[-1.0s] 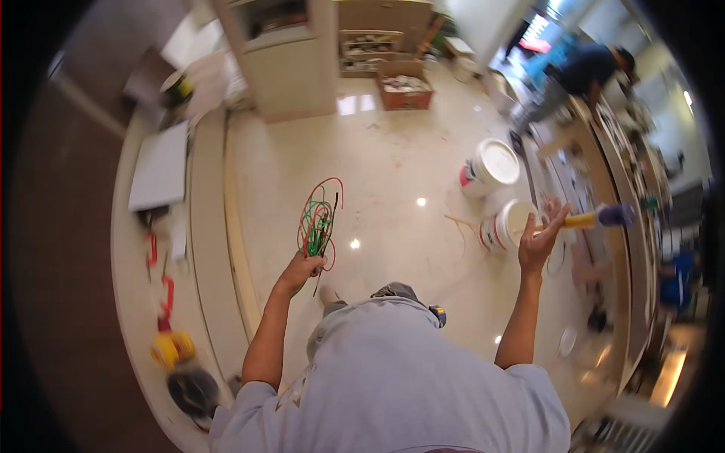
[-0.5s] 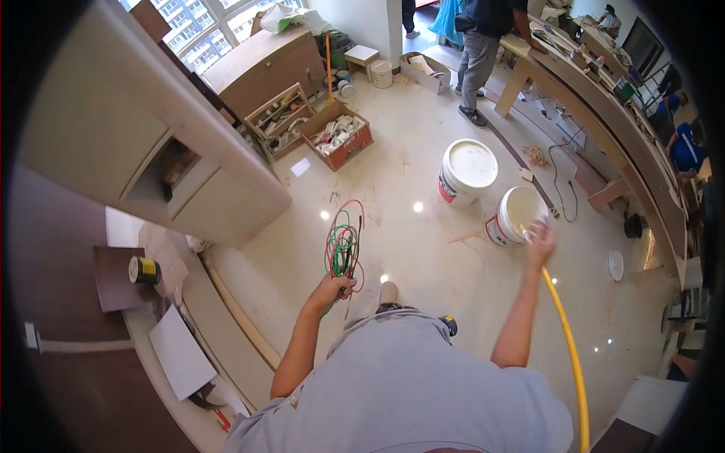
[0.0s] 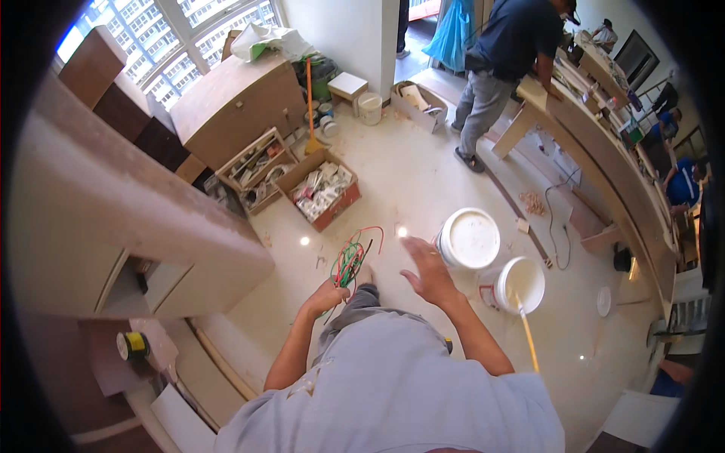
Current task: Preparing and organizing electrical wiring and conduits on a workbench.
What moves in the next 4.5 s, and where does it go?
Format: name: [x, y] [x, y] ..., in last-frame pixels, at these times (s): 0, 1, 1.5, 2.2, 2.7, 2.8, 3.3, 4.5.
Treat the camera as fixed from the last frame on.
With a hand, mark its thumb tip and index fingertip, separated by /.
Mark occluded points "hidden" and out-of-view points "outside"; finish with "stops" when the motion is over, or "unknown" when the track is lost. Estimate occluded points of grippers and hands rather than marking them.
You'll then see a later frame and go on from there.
bundle of red and green wires: [350, 262] [315, 75] [301, 25] [289, 5] [277, 12] [277, 47] hidden hidden
left hand: [347, 293]/[345, 290] [326, 77]/[328, 78] [305, 25]/[311, 24] [280, 32]/[271, 30] [286, 82]/[272, 85] [285, 82]/[273, 84] [287, 81]/[272, 85] [383, 161]/[388, 175]
right hand: [403, 276]/[402, 243] [352, 55]/[344, 41] [310, 16]/[304, 24] [287, 6]/[286, 4] [273, 17]/[275, 12] [287, 41]/[286, 36] [332, 66]/[335, 68] [290, 141]/[289, 141]

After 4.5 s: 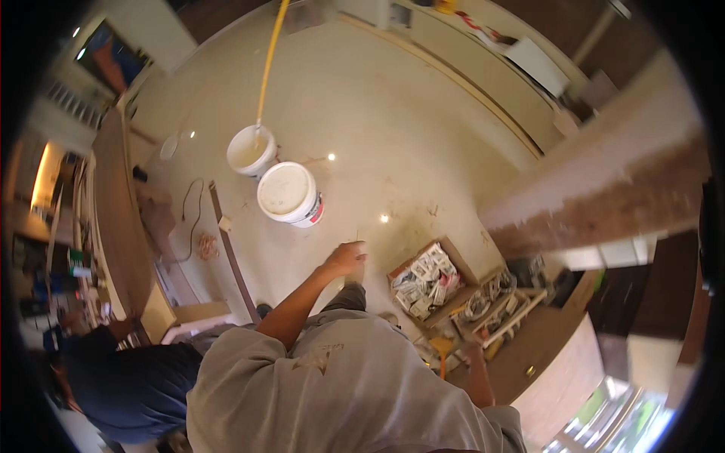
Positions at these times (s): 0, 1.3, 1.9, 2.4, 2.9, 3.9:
left hand: [366, 254]/[363, 243] [324, 135]/[325, 139] [326, 25]/[327, 28] [333, 85]/[331, 89] [267, 50]/[268, 52] [193, 89]/[194, 92]
right hand: [462, 343]/[464, 345] [446, 88]/[447, 91] [434, 93]/[436, 96] [371, 6]/[370, 8] [331, 29]/[332, 30] [239, 37]/[241, 37]

